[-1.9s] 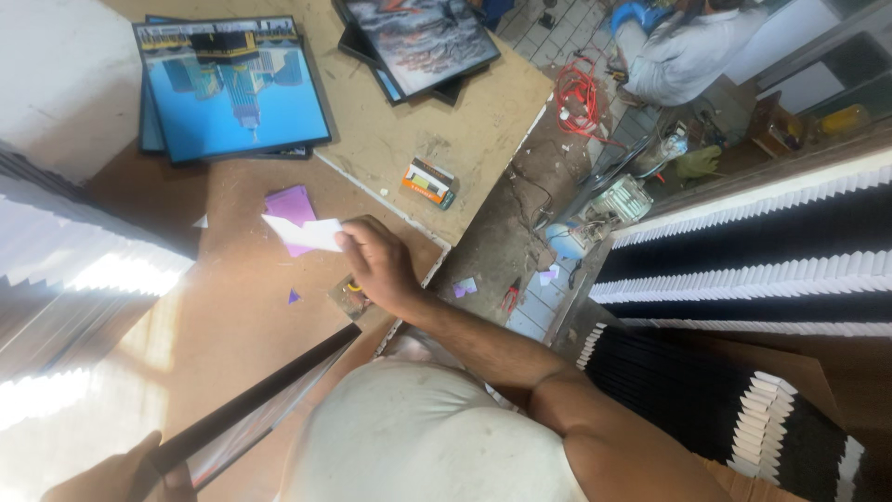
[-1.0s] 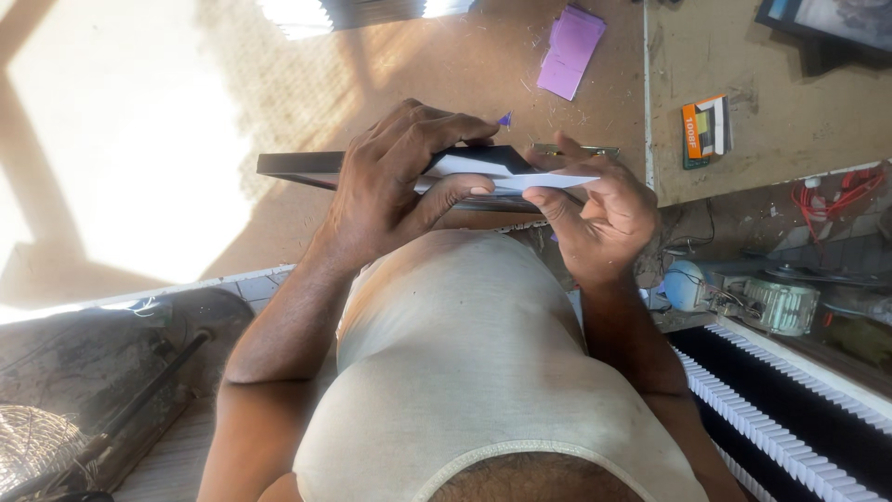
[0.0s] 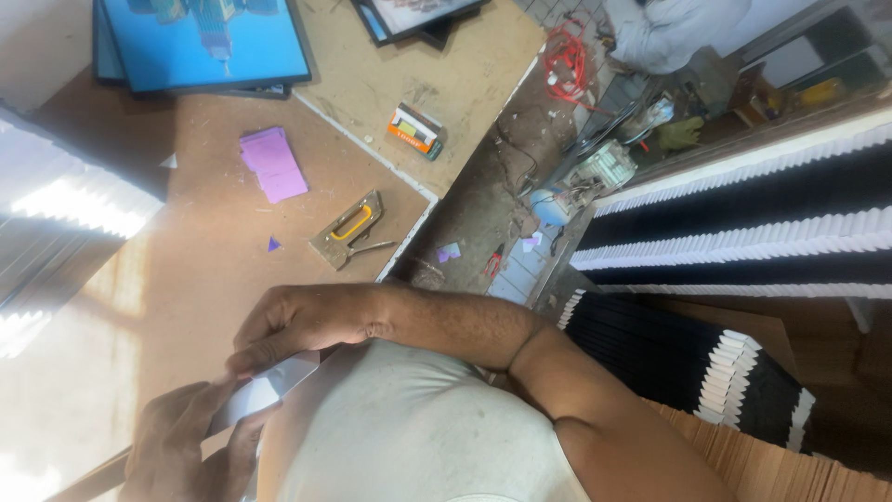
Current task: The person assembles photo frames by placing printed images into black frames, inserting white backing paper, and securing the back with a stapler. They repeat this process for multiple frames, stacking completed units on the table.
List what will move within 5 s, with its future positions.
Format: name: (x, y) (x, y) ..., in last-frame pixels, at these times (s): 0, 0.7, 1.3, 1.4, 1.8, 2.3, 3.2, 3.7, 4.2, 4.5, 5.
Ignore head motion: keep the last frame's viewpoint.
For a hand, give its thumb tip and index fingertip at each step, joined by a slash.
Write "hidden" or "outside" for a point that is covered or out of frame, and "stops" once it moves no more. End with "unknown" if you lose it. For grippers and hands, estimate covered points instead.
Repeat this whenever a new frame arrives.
black photo frame with white backing: (181, 435) (144, 425) (133, 417) (133, 419) (137, 412) (146, 392) (152, 455) outside outside (90, 501) outside
metal staple gun with yellow grip: (348, 230) (354, 231) (328, 298) (310, 312) (295, 325) (329, 268) (317, 263) stops
white paper corner protector: (265, 389) (251, 364) (259, 336) (261, 339) (262, 333) (274, 325) (278, 348) hidden hidden hidden hidden
white paper corner protector: hidden hidden hidden hidden hidden hidden (270, 165) (184, 390) (189, 420) (166, 428) (205, 445)
left hand: (266, 409)/(240, 376) (266, 382)/(245, 379) (276, 347)/(260, 348) (277, 347)/(262, 349) (280, 343)/(266, 343) (272, 431)/(251, 433) (144, 468)/(87, 454) (182, 438)/(102, 429) (184, 431)/(136, 458) (185, 461)/(142, 455) (211, 472)/(163, 441)
right hand: (240, 371)/(269, 384) (347, 280)/(335, 244) (323, 316)/(337, 295) (307, 330)/(324, 307) (286, 343)/(311, 322) (311, 290)/(328, 264) (305, 164)/(300, 161) (240, 362)/(232, 340) (227, 395)/(212, 377) (219, 415)/(205, 391) (169, 431)/(198, 437)

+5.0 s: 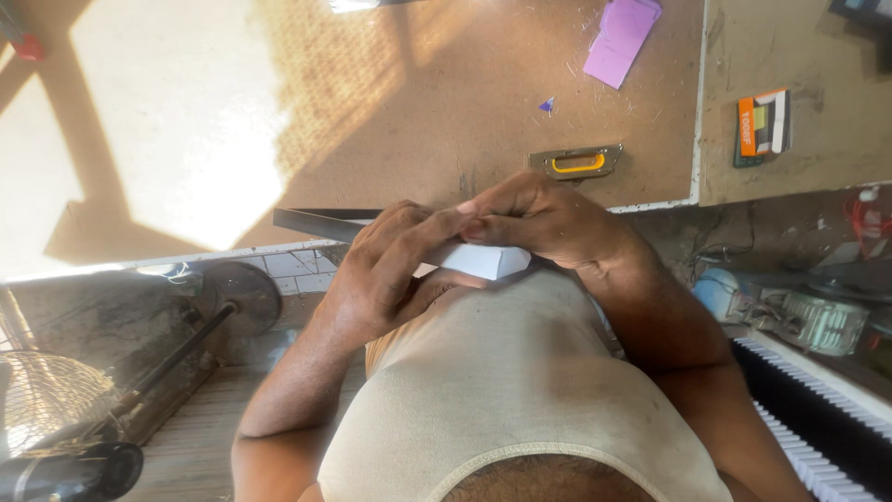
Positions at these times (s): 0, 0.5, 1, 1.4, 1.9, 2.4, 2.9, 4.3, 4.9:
black photo frame with white backing: (390, 234) (374, 165) (386, 150) (393, 155) (399, 161) (408, 149) (392, 152) (354, 214) (355, 220)
metal staple gun with yellow grip: (574, 163) (582, 166) (553, 190) (535, 199) (532, 202) (578, 197) (571, 188) stops
white paper corner protector: (485, 259) (477, 189) (500, 172) (508, 178) (510, 177) (514, 170) (506, 174) hidden hidden
white paper corner protector: hidden hidden hidden hidden hidden hidden (634, 39) (478, 154) (475, 172)
left hand: (473, 283)/(465, 228) (466, 225)/(456, 199) (503, 197)/(496, 188) (514, 199)/(498, 193) (515, 200)/(499, 197) (472, 223)/(461, 198) (388, 258)/(384, 254) (452, 185)/(415, 141) (460, 205)/(442, 194)
right hand: (480, 227)/(471, 245) (552, 188)/(570, 154) (547, 203)/(570, 198) (525, 209)/(552, 210) (525, 206)/(549, 208) (559, 195)/(587, 191) (621, 82)/(633, 57) (524, 160)/(547, 130) (515, 187)/(533, 148)

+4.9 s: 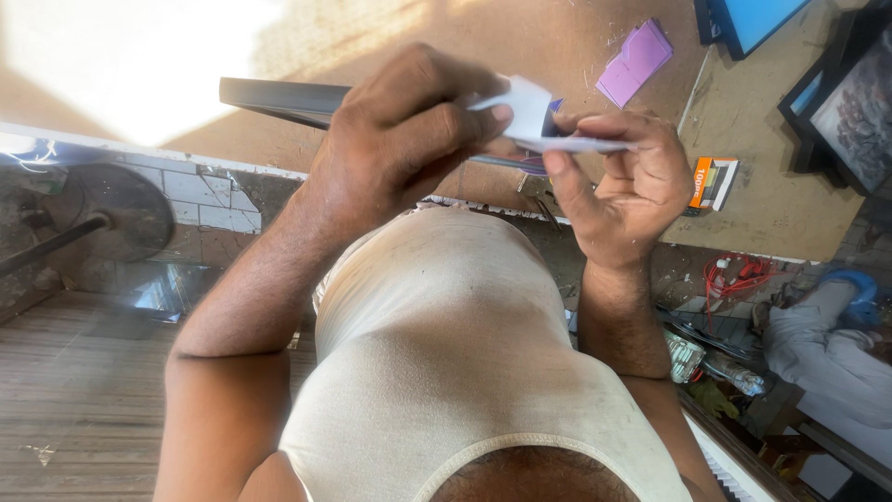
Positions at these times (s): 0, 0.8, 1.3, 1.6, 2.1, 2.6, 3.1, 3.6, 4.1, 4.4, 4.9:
black photo frame with white backing: (376, 114) (415, 104) (389, 77) (395, 83) (392, 90) (400, 78) (375, 85) (397, 170) (347, 91) (326, 89) (353, 95)
metal staple gun with yellow grip: (541, 188) (548, 175) (549, 172) (527, 182) (508, 181) (532, 186) (563, 190) stops
white paper corner protector: hidden hidden hidden hidden hidden (290, 9) (271, 7) (203, 129) (191, 73) (180, 65) (204, 33)
white paper corner protector: (530, 119) (535, 132) (491, 145) (497, 149) (497, 154) (496, 155) (474, 159) (554, 171) hidden hidden hidden
white paper corner protector: hidden hidden hidden hidden hidden hidden (628, 69) (650, 67) (502, 110) (487, 116) (474, 150)
left hand: (504, 147)/(497, 124) (520, 165)/(530, 106) (490, 166)/(483, 159) (491, 173)/(481, 161) (495, 180)/(480, 168) (466, 188)/(473, 155) (321, 199)/(323, 188) (403, 189)/(402, 155) (474, 145)/(462, 55) (457, 127)/(438, 77) (449, 180)/(436, 133)
right hand: (554, 156)/(590, 121) (565, 112)/(560, 141) (542, 203)/(560, 181) (519, 188)/(538, 189) (500, 190)/(521, 197) (517, 185)/(544, 194) (601, 109)/(635, 78) (667, 87)/(666, 84) (537, 134)/(566, 113) (510, 142)/(537, 120) (499, 140)/(489, 144)

